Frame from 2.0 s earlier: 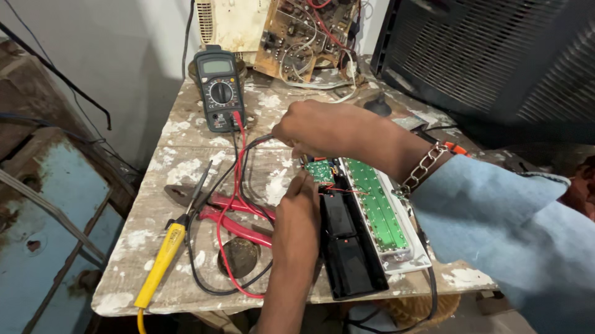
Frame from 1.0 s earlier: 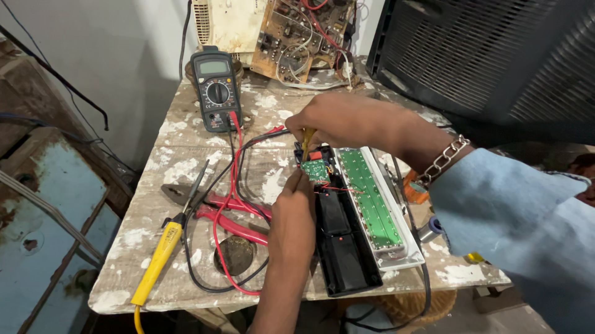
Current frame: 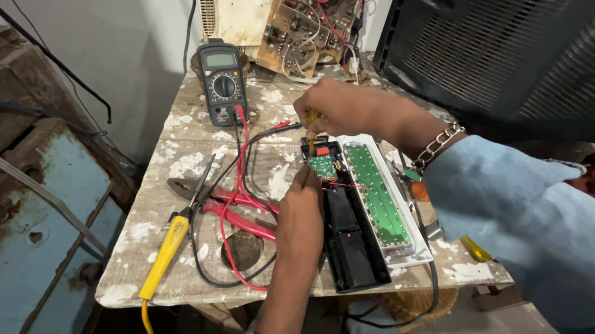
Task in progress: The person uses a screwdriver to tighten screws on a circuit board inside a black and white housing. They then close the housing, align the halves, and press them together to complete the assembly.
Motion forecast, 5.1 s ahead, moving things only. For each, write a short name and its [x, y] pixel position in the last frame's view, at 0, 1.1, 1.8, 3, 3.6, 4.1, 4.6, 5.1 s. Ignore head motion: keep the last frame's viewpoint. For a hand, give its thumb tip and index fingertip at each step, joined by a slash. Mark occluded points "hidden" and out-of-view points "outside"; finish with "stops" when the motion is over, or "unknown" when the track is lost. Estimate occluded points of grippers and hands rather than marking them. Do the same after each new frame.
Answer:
small yellow screwdriver: [311, 132] [312, 140] [310, 144] [311, 150] stops
right hand: [312, 132]/[309, 123] [312, 141]/[305, 127] [312, 133]/[297, 132] [324, 136]/[317, 132] [327, 133]/[315, 135] [317, 148]/[325, 138] [314, 146]/[301, 138] [313, 134]/[310, 132]

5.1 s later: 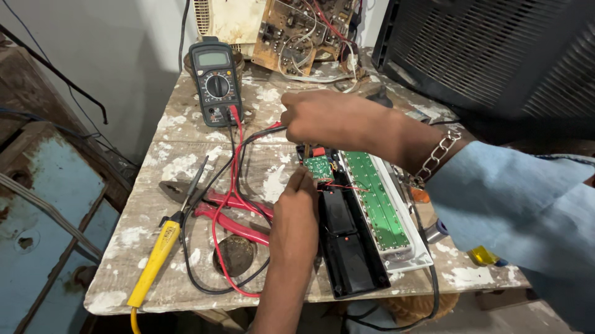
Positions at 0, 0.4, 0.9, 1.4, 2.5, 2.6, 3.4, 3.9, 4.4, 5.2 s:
right hand: [311, 133]/[307, 131] [304, 136]/[304, 133] [300, 130]/[292, 130] [295, 153]/[298, 133] [307, 149]/[313, 130] [314, 151]/[318, 129] [307, 139]/[313, 136] [305, 153]/[317, 135] [311, 149]/[315, 139] [323, 151]/[329, 148]

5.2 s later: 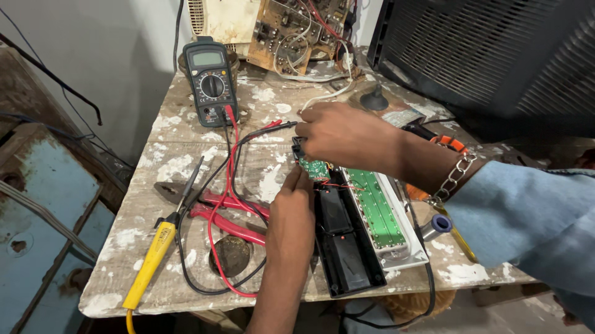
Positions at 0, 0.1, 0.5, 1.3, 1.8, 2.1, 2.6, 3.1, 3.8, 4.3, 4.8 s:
right hand: [319, 150]/[326, 147] [321, 145]/[326, 143] [310, 143]/[312, 141] [300, 138]/[306, 137] [303, 136]/[298, 130] [317, 138]/[323, 128] [305, 136]/[301, 128] [306, 138]/[305, 130] [304, 133]/[308, 130] [313, 136]/[312, 132] [314, 133]/[301, 125]

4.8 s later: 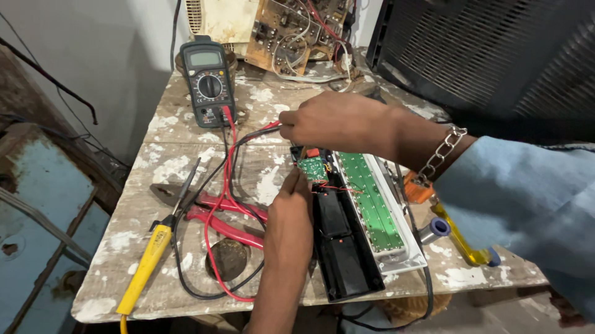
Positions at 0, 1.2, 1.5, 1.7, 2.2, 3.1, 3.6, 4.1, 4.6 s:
right hand: [312, 134]/[299, 126] [312, 150]/[308, 131] [311, 136]/[312, 133] [315, 134]/[314, 132] [310, 134]/[311, 133] [301, 143]/[309, 125] [316, 133]/[311, 133] [293, 148]/[303, 146] [308, 132]/[312, 128]

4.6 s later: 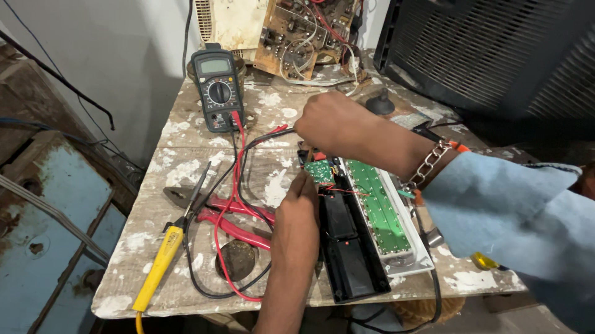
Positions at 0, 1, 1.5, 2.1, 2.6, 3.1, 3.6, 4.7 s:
right hand: [316, 134]/[320, 131] [307, 139]/[310, 138] [315, 143]/[311, 135] [312, 143]/[315, 139] [303, 142]/[300, 139] [312, 150]/[320, 150] [314, 159]/[311, 144] [307, 152]/[313, 135]

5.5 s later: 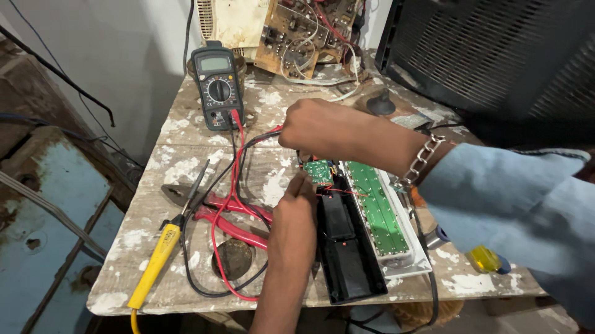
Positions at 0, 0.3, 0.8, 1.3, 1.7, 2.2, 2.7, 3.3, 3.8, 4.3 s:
small yellow screwdriver: [304, 159] [300, 159] [305, 158] [304, 151] [308, 155] [308, 157] [320, 158] [334, 160] [334, 157] [347, 160]
black housing half with circuit board: [341, 229] [340, 229] [342, 228] [343, 228] [345, 229] [343, 227] [342, 219] [330, 211] [323, 207] [318, 205]
white housing half with green LED panel: [379, 212] [379, 212] [379, 212] [379, 212] [379, 212] [379, 212] [377, 207] [370, 211] [369, 213] [363, 207]
left hand: [309, 189]/[307, 179] [310, 193]/[309, 179] [312, 192]/[307, 182] [312, 192]/[311, 180] [316, 189]/[312, 181] [309, 183]/[310, 179] [306, 191]/[305, 175] [295, 177]/[287, 163] [295, 170]/[303, 176] [313, 198]/[309, 177]
right hand: [304, 149]/[305, 142] [300, 146]/[300, 136] [303, 144]/[302, 132] [302, 139]/[304, 135] [311, 145]/[312, 136] [309, 143]/[313, 131] [308, 162]/[331, 148] [328, 174]/[348, 185] [333, 172]/[343, 184] [341, 171]/[352, 183]

